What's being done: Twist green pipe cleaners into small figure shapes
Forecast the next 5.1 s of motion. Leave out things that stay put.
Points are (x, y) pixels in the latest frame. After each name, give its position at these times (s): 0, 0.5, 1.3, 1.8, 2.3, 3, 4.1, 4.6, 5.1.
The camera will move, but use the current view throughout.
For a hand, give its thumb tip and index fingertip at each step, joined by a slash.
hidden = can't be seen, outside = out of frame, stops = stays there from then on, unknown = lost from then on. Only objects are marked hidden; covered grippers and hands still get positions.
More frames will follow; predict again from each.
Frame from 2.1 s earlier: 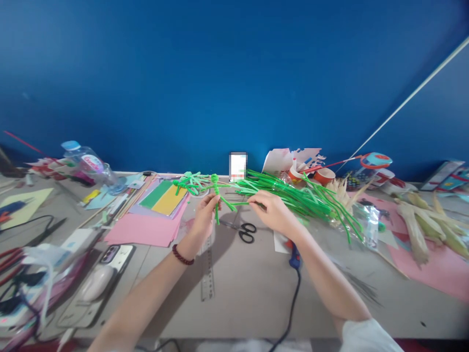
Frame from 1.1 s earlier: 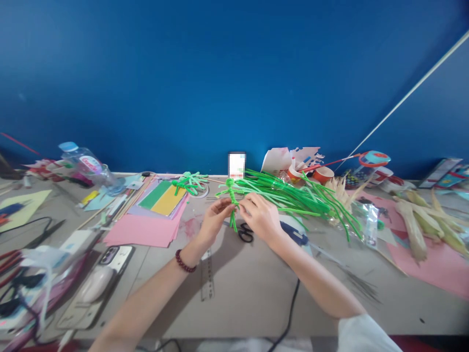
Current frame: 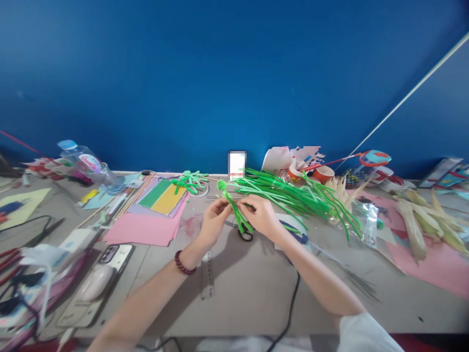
green pipe cleaner figure: (232, 202) (232, 203) (236, 203) (236, 199) (239, 201) (239, 201) (237, 201) (236, 203) (241, 201)
left hand: (235, 206)/(234, 202) (236, 207)/(234, 202) (235, 205)/(235, 203) (234, 206)/(235, 205) (235, 206)/(235, 208) (236, 206)/(232, 203) (236, 207)/(235, 208) stops

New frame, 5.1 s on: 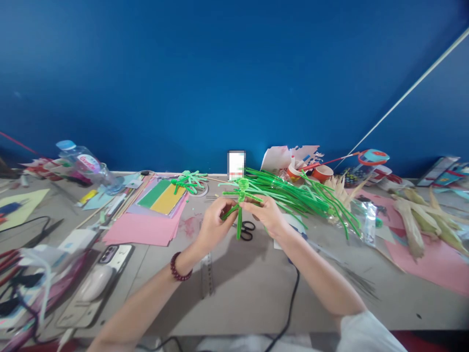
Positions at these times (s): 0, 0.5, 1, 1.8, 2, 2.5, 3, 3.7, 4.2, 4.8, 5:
green pipe cleaner figure: (240, 200) (241, 199) (239, 200) (238, 202) (242, 198) (241, 198) (240, 198) (242, 199) (235, 198) (228, 199) (229, 199)
long green pipe cleaner: hidden hidden hidden hidden (269, 244) (261, 238) (263, 241) (266, 244) (267, 245) stops

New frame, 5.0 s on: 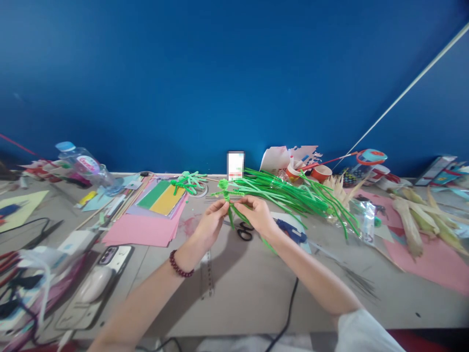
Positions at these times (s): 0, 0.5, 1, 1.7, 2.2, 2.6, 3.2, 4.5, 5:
green pipe cleaner figure: (229, 199) (233, 201) (229, 207) (230, 211) (231, 210) (233, 209) (236, 208) (235, 206) (242, 204)
long green pipe cleaner: (268, 246) (266, 250) (286, 233) (280, 239) (280, 244) (280, 244) (280, 244) (283, 244) hidden
left hand: (231, 204)/(231, 205) (233, 205)/(232, 205) (236, 210)/(235, 209) (234, 214)/(232, 216) (234, 214)/(233, 214) (238, 217)/(236, 211) (240, 216)/(238, 215) unknown
right hand: (235, 204)/(236, 206) (236, 203)/(238, 205) (241, 216)/(239, 220) (238, 219)/(236, 218) (239, 216)/(235, 217) (240, 215)/(236, 214) (242, 215)/(237, 216) (239, 214)/(237, 209) (243, 210)/(239, 210)

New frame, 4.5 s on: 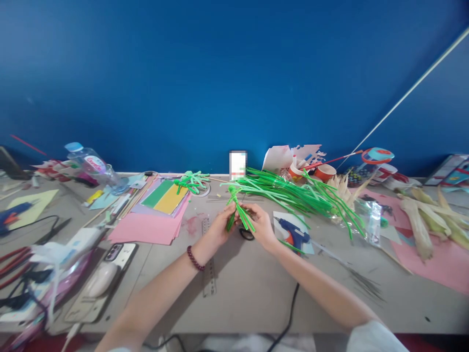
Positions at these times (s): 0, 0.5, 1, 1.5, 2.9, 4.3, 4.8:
green pipe cleaner figure: (237, 205) (244, 203) (243, 206) (240, 207) (247, 201) (248, 200) (233, 207)
long green pipe cleaner: (286, 243) hidden hidden hidden hidden (266, 251) (268, 251)
right hand: (241, 213)/(239, 208) (245, 209)/(241, 209) (243, 209)/(238, 210) (246, 212)/(240, 212) (248, 207)/(245, 211) (246, 205)/(246, 209) (244, 212)/(241, 216)

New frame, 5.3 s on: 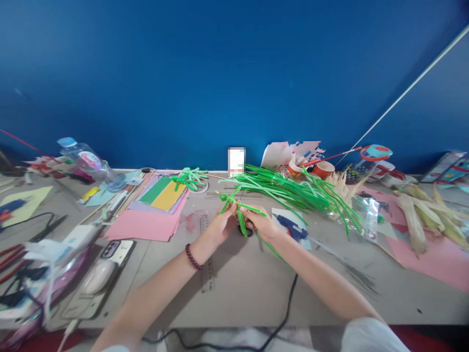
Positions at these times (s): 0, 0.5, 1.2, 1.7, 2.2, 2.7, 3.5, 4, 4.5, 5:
long green pipe cleaner: (269, 246) (278, 252) (270, 254) (264, 256) hidden hidden (258, 249) (256, 253) (259, 251) (264, 248)

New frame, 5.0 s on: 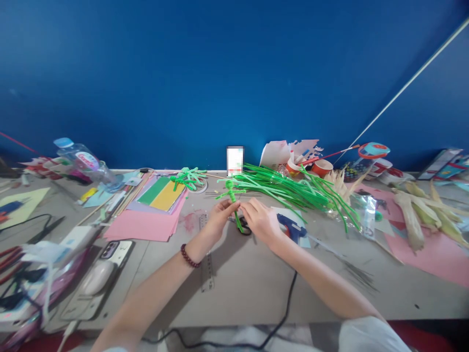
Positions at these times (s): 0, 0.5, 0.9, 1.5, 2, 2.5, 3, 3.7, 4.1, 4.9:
long green pipe cleaner: (263, 246) (267, 243) (268, 242) (267, 243) (266, 244) (265, 246) (268, 248) hidden hidden (276, 245)

